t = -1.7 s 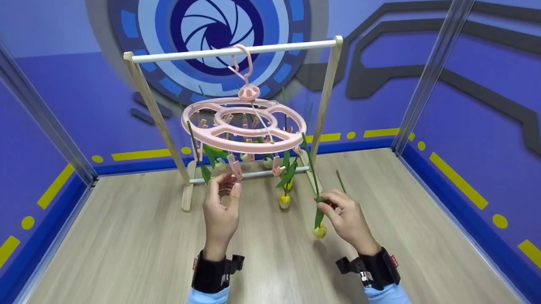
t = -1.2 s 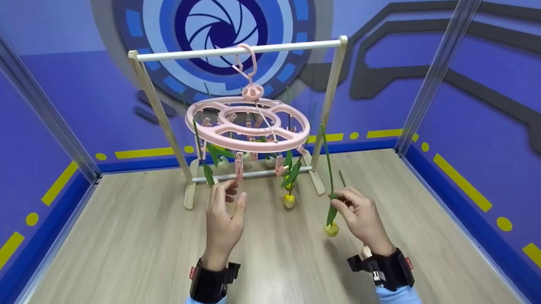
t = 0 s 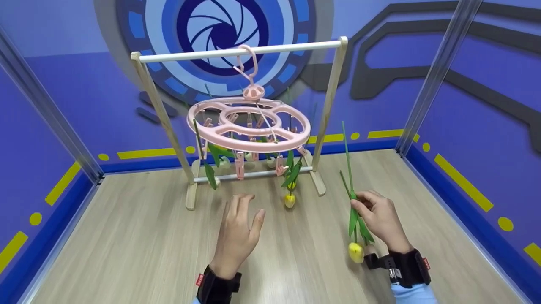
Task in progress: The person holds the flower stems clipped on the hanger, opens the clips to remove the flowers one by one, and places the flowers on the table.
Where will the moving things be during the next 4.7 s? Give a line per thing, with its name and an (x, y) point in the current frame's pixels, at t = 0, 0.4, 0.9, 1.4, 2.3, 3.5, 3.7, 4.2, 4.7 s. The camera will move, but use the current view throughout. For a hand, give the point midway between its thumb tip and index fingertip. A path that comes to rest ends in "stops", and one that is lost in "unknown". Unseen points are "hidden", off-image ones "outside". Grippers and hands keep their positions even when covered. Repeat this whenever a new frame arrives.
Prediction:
pale yellow tulip: (353, 199) (352, 203) (349, 213) (347, 221) (341, 223) (328, 227) (328, 227) (333, 226) (335, 226)
left hand: (263, 206) (268, 209) (273, 212) (284, 219) (285, 220) (281, 221) (281, 222) (281, 224) (284, 220)
right hand: (354, 203) (354, 204) (352, 211) (350, 216) (346, 220) (331, 241) (327, 250) (336, 252) (337, 238)

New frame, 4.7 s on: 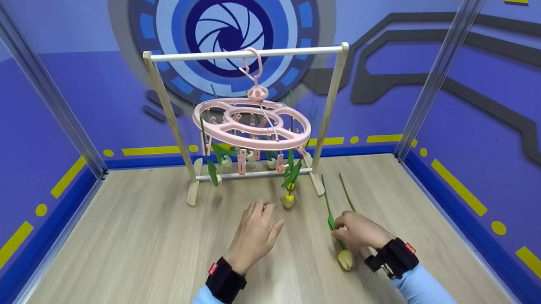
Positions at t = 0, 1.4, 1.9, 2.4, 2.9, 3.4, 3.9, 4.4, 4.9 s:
pale yellow tulip: (332, 225) (357, 224) stops
yellow tulip with spreading leaves: (292, 172) (292, 172) (293, 167) (293, 175) (293, 178) (292, 179) (292, 182) stops
left hand: (283, 217) (305, 160) (301, 154) (301, 154) (298, 164) (294, 166) (291, 168) (290, 168) (286, 171)
right hand: (334, 237) (310, 165) (301, 168) (297, 174) (296, 180) (293, 185) (291, 188) stops

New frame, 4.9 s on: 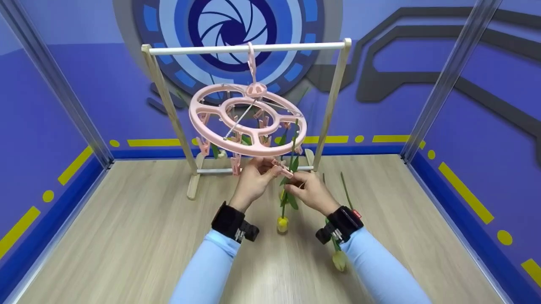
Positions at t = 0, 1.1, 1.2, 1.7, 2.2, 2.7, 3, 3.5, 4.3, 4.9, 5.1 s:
yellow tulip with spreading leaves: (287, 184) (289, 186) (289, 186) (290, 185) (292, 186) (299, 189) (303, 190) (310, 190) (316, 190) (321, 199) (321, 202)
left hand: (283, 168) (282, 169) (281, 170) (279, 170) (279, 170) (275, 172) (273, 171) (268, 167) (266, 179) (266, 193) (266, 197)
right hand: (288, 189) (288, 192) (288, 192) (288, 193) (290, 193) (298, 196) (302, 198) (309, 195) (315, 191) (322, 195) (322, 198)

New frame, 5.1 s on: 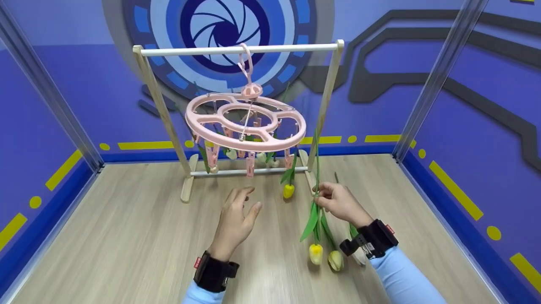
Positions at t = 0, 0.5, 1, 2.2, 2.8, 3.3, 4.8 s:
yellow tulip with spreading leaves: (316, 203) (313, 210) (306, 217) (306, 226) (307, 228) (304, 253) (304, 253)
left hand: (261, 199) (262, 208) (266, 212) (272, 217) (272, 216) (273, 217) (196, 147)
right hand: (317, 198) (315, 207) (313, 214) (310, 224) (309, 222) (309, 220) (280, 189)

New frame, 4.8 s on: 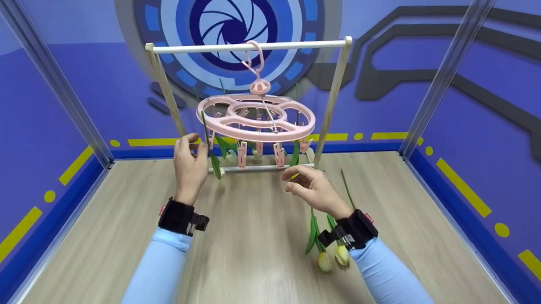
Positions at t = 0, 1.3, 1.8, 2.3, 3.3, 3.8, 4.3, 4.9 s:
pink tulip: (213, 157) (213, 157) (239, 168) (251, 170) (261, 171) stops
left hand: (206, 143) (219, 140) (229, 149) (239, 154) (252, 157) (254, 152) (258, 155) (256, 157)
right hand: (287, 184) (268, 179) (265, 180) (262, 179) stops

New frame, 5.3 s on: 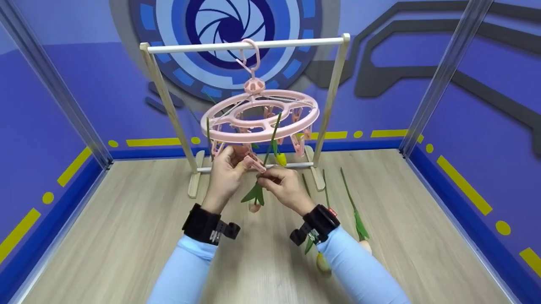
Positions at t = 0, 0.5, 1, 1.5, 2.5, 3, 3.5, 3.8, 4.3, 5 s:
pink tulip: (262, 173) (263, 174) (266, 174) (272, 173) (302, 164) (309, 172) (312, 178) (312, 182) (309, 187) (303, 197)
left hand: (255, 157) (254, 159) (256, 157) (256, 156) (248, 157) (247, 166) (245, 175) (242, 183) (248, 197) (254, 204)
right hand: (261, 182) (261, 184) (264, 184) (271, 183) (302, 170) (311, 175) (312, 182) (312, 186) (309, 189) (302, 195)

